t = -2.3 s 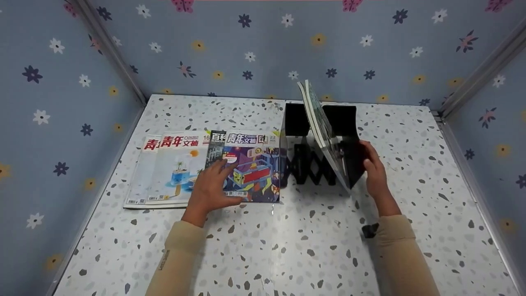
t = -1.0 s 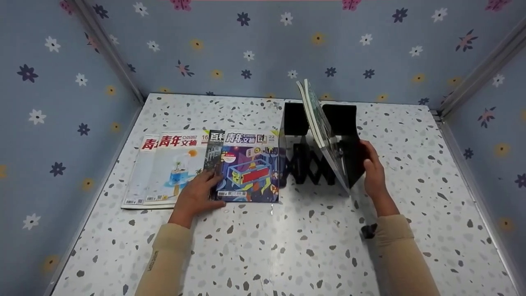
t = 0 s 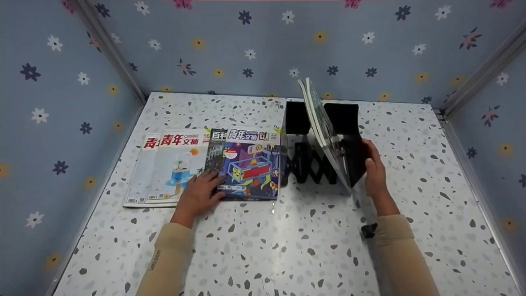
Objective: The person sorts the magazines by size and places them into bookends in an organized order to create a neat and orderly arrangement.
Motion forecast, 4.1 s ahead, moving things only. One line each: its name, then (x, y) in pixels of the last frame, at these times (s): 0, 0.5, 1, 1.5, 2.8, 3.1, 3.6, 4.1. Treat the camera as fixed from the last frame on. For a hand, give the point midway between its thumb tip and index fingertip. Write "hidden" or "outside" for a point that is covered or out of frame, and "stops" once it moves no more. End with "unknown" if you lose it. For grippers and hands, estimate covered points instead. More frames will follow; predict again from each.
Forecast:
left hand: (220, 180) (219, 173) (217, 173) (219, 171) (219, 162) (221, 159) (221, 158) (223, 151)

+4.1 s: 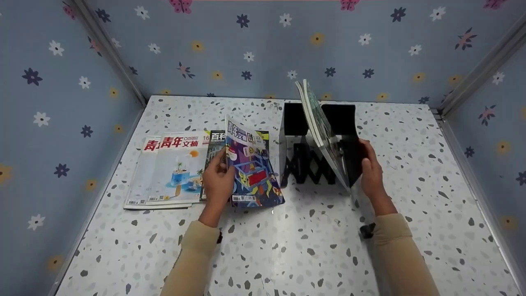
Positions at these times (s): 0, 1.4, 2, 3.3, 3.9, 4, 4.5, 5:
purple illustrated magazine: (252, 167) (272, 105) (296, 114) (302, 130) (300, 137) (300, 138) (302, 141) (304, 148)
left hand: (222, 152) (261, 144) (289, 142) (298, 151) (295, 153) (295, 155) (297, 156) (300, 160)

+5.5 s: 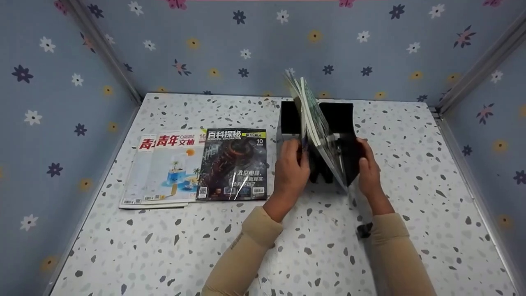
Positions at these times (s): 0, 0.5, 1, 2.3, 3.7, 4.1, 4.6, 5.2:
purple illustrated magazine: (302, 123) (303, 126) (303, 125) (293, 131) stops
left hand: (299, 146) (298, 147) (296, 149) (283, 151) (220, 179) (211, 184) stops

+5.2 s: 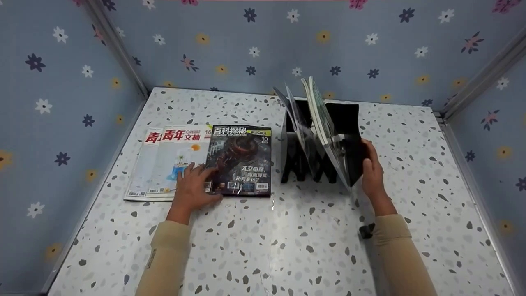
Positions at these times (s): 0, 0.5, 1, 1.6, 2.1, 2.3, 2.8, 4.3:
left hand: (213, 177) (212, 173) (211, 171) (211, 171) (210, 167) (209, 167) (206, 161) (210, 151)

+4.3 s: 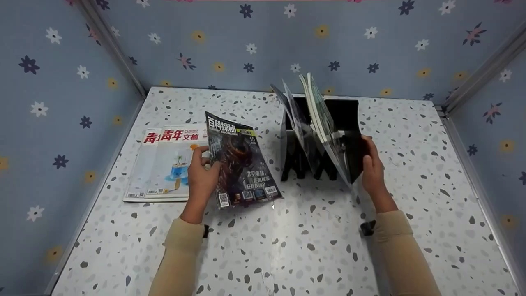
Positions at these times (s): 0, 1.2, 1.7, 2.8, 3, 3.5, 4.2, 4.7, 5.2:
dark glossy science magazine: (239, 163) (259, 101) (279, 101) (301, 116) (301, 118) (304, 120) stops
left hand: (208, 150) (248, 129) (270, 131) (298, 141) (299, 143) (301, 144) (302, 148) stops

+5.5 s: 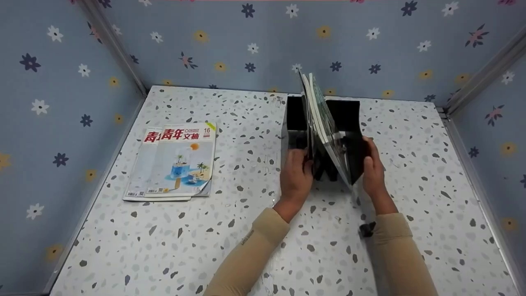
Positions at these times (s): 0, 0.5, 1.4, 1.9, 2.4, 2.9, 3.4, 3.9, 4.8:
dark glossy science magazine: (307, 124) (300, 125) stops
left hand: (304, 152) (303, 155) (255, 173) (208, 176) (163, 179) (161, 179) (163, 183) (159, 179) (148, 171)

